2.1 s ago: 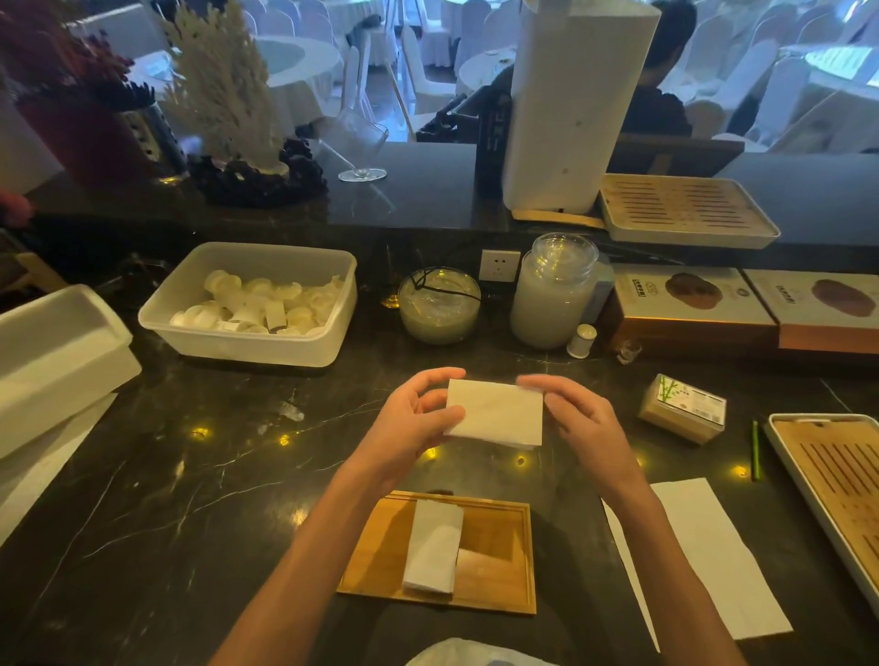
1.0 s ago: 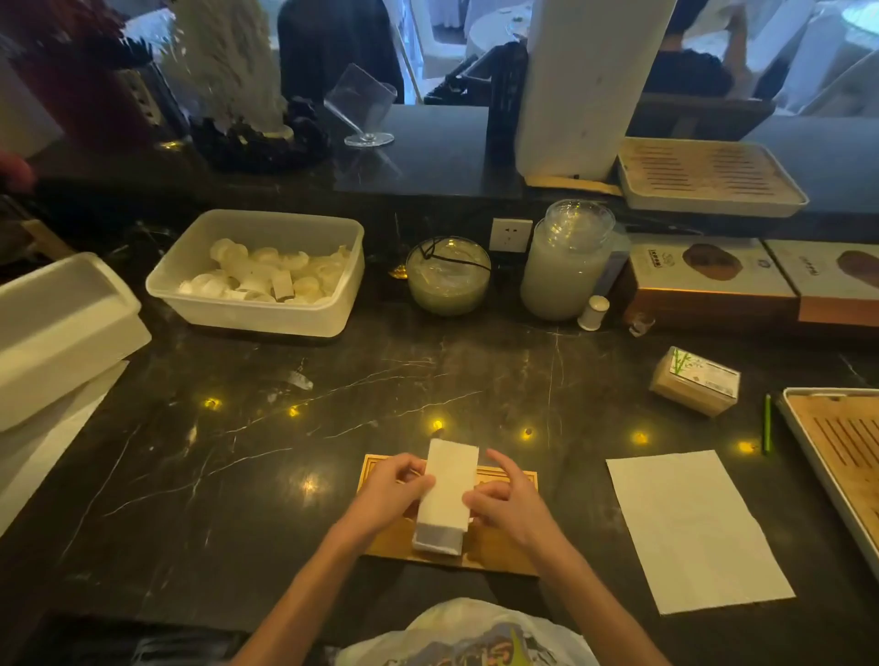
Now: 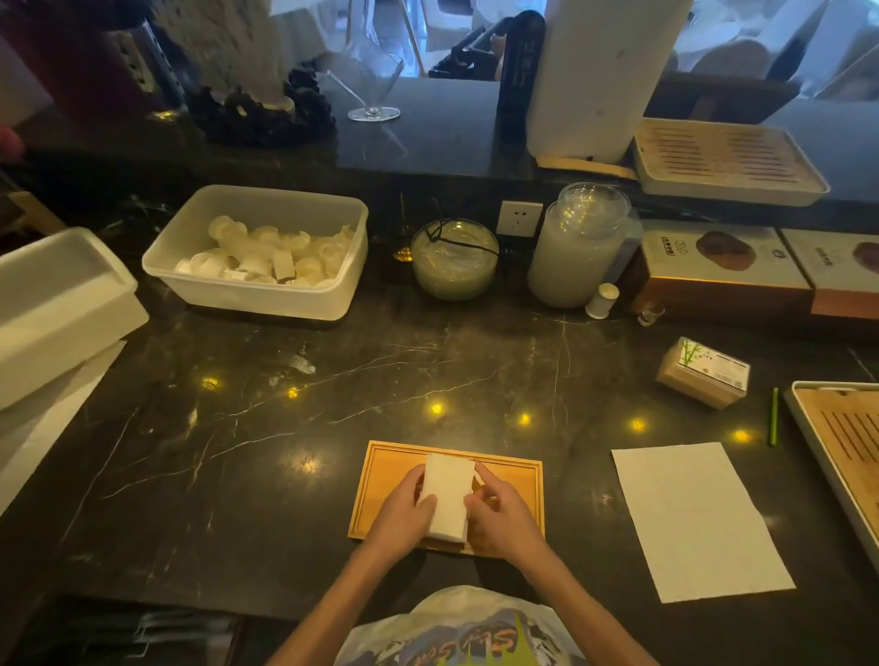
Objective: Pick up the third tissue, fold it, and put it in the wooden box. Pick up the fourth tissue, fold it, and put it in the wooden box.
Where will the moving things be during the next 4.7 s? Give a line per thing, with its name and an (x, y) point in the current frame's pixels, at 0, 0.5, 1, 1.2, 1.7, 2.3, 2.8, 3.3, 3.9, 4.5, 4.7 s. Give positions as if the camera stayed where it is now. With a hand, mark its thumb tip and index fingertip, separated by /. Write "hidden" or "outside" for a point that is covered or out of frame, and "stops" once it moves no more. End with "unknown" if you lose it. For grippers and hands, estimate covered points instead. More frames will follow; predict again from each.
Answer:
white paper tissue: (700, 520) (700, 520) (700, 520) (700, 520) (700, 520) (696, 521) (651, 454) (631, 482) (583, 468) (502, 415) (515, 410)
left hand: (435, 492)/(432, 462) (442, 492)/(429, 457) (443, 493)/(450, 470) (447, 500)/(452, 472) (555, 444)/(547, 448) (648, 454)/(632, 441) (600, 418)/(608, 443) (588, 446)/(594, 451) (582, 456)/(593, 422) (460, 388)/(469, 367) (456, 388)/(475, 379)
right hand: (466, 494)/(471, 459) (459, 489)/(476, 461) (453, 474)/(465, 468) (453, 472)/(457, 469) (643, 498)/(635, 499) (741, 580)/(733, 592) (672, 496)/(674, 493) (657, 523)/(647, 515) (653, 523)/(641, 535) (559, 422)/(556, 411) (577, 423)/(574, 411)

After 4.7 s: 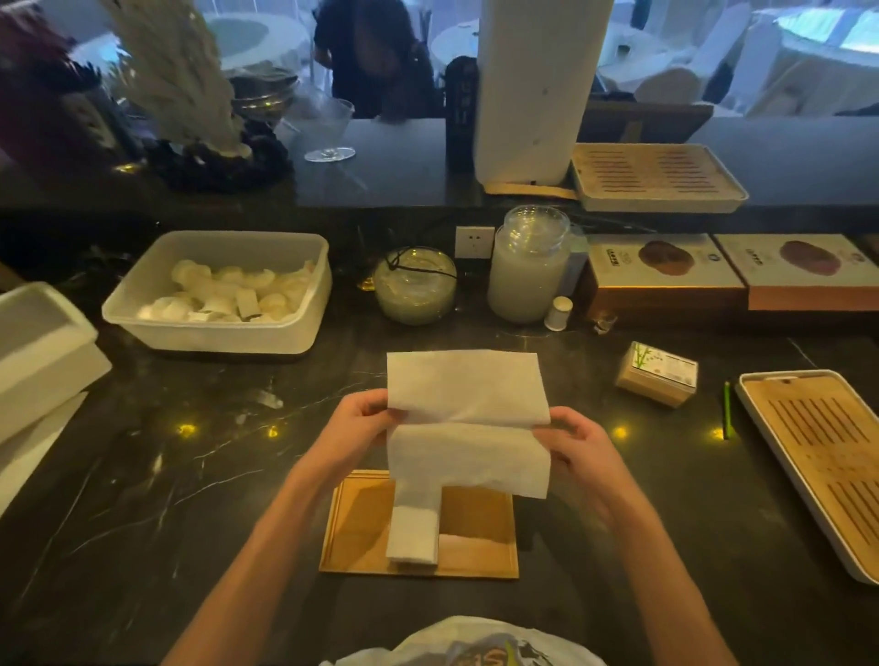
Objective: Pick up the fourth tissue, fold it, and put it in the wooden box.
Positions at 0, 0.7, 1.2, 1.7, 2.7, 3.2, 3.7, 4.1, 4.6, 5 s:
white paper tissue: (468, 423) (487, 430) (478, 412) (460, 419) (459, 408) (473, 418) (479, 409) (488, 411) (485, 422) (479, 415)
left hand: (410, 407)/(426, 396) (414, 398)/(427, 401) (474, 413)/(487, 398) (430, 379)/(438, 378) (427, 376)/(436, 369) (441, 380)/(447, 368) (447, 382)/(449, 364) (435, 352)/(454, 348) (457, 381)/(461, 364) (455, 390)/(453, 363)
right hand: (530, 431)/(526, 419) (566, 408)/(547, 412) (485, 402)/(461, 368) (491, 387)/(490, 382) (492, 382)/(493, 376) (506, 384)/(505, 376) (511, 381)/(510, 371) (526, 366)/(521, 362) (531, 372)/(522, 369) (526, 364)/(521, 342)

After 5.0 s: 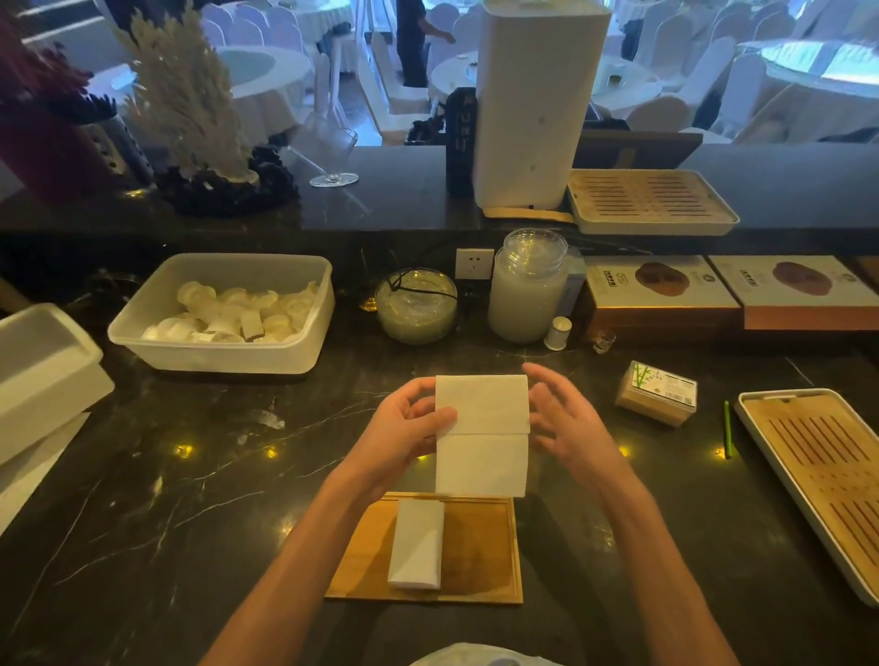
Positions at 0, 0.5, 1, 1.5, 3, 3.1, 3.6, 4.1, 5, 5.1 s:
white paper tissue: (482, 435) (475, 431) (477, 428) (470, 426) (423, 533) (420, 532) (417, 539) stops
left hand: (458, 410)/(455, 383) (456, 413)/(455, 382) (448, 410)/(459, 388) (444, 402)/(451, 384) (406, 535)/(409, 536) (403, 537)/(403, 535) (400, 538)/(394, 538) (413, 553)/(398, 498) (403, 564)/(400, 505) (402, 564)/(402, 502)
right hand: (527, 384)/(522, 363) (504, 412)/(505, 391) (507, 418)/(503, 397) (499, 426)/(500, 393) (439, 531)/(445, 505) (438, 524)/(444, 501) (439, 535)/(445, 516) (425, 557)/(448, 506) (426, 571)/(437, 505) (426, 573)/(437, 503)

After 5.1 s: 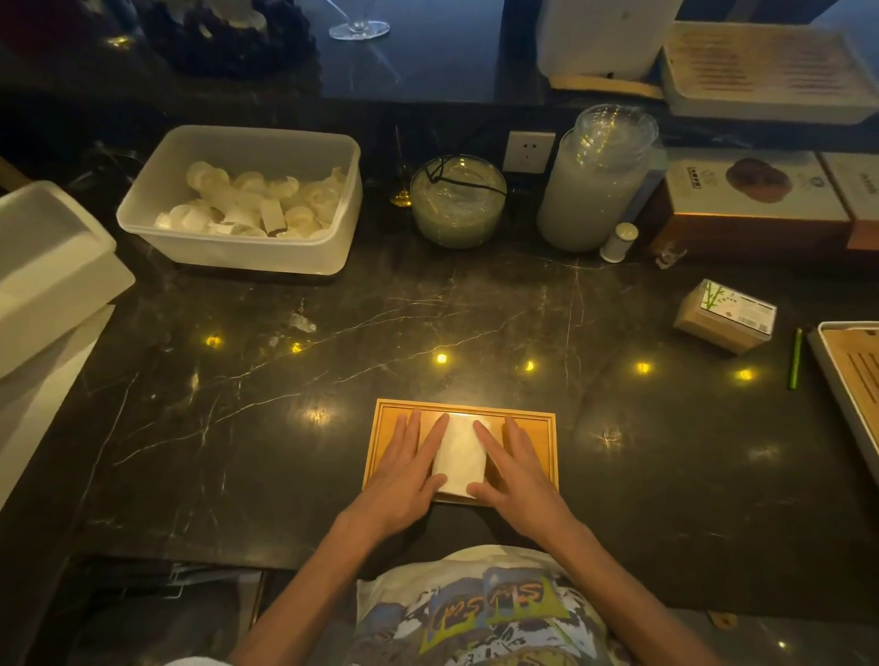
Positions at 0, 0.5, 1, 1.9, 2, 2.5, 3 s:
white paper tissue: (460, 455) (460, 451) (466, 453) (467, 442) (480, 422) (496, 290) (494, 278)
shallow rectangular wooden box: (461, 455) (461, 455) (461, 455) (470, 444) (481, 425) (496, 297) (494, 283)
left hand: (443, 473)/(444, 415) (445, 472)/(440, 418) (445, 472)/(447, 416) (397, 426)/(387, 415) (413, 414)/(398, 396) (452, 321)/(436, 292) (463, 342)/(455, 299)
right hand: (467, 483)/(480, 418) (462, 475)/(481, 407) (463, 470)/(490, 420) (546, 441)/(555, 422) (550, 427)/(561, 407) (542, 319)/(557, 301) (526, 344)/(538, 311)

